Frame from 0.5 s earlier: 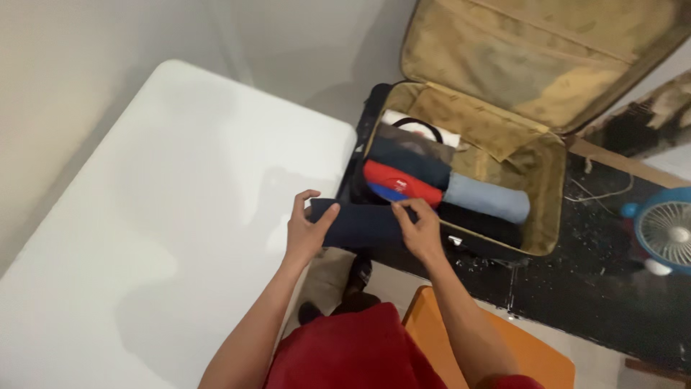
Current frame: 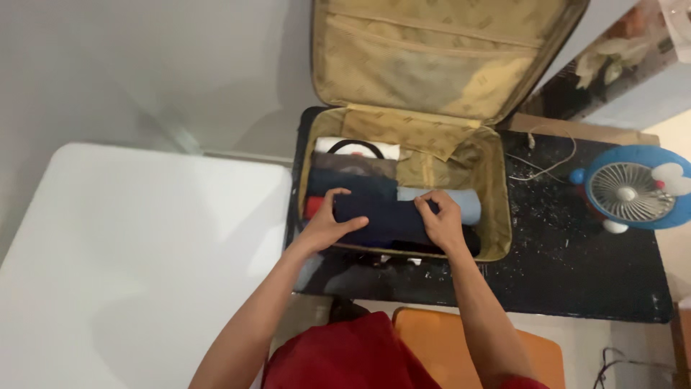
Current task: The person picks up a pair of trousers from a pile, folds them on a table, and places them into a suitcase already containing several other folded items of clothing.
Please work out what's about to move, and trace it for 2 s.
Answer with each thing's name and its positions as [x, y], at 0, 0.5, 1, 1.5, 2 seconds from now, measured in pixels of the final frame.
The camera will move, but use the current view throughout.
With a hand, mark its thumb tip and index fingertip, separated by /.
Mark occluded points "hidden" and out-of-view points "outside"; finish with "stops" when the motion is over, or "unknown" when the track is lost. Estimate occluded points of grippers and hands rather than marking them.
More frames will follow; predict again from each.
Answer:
rolled navy trousers: [385, 220] [448, 178] [442, 175] [442, 185] [456, 169]
left hand: [363, 221]/[348, 194] [426, 171]/[415, 153] [423, 166]/[418, 152] [426, 170]/[421, 160] [446, 176]/[444, 160]
right hand: [418, 200]/[421, 200] [479, 166]/[484, 167] [465, 160]/[470, 160] [466, 171]/[469, 171] [453, 187]/[461, 187]

